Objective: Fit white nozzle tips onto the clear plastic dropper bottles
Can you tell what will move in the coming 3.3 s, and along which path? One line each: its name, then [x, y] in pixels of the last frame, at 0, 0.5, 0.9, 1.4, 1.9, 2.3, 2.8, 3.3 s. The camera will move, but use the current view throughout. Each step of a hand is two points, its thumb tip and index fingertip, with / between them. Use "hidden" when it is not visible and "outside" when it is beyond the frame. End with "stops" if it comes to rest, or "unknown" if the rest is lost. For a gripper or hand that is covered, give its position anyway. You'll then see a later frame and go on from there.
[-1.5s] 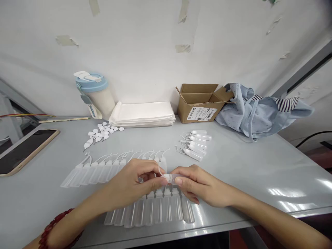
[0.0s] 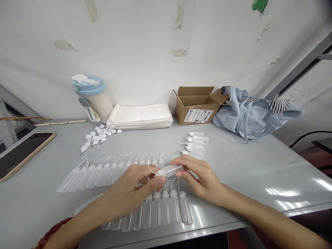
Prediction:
clear plastic dropper bottle: [172, 170] [170, 171] [172, 173] [173, 175] [198, 140] [197, 135] [194, 148] [195, 153]
white nozzle tip: [159, 174] [160, 174] [161, 179] [162, 180] [187, 138] [189, 132] [185, 146] [187, 151]
left hand: [165, 175]/[162, 192] [161, 178]/[162, 181] [163, 182]/[156, 194] [162, 182]/[158, 186] [115, 138]/[118, 139] [106, 138]/[107, 138] [109, 139]/[109, 140] [111, 140]/[109, 137]
right hand: [178, 171]/[169, 166] [175, 167]/[170, 174] [176, 173]/[169, 171] [174, 171]/[172, 178] [198, 137]/[199, 144] [198, 135]/[200, 136] [195, 148]/[196, 148] [192, 179]/[210, 188]

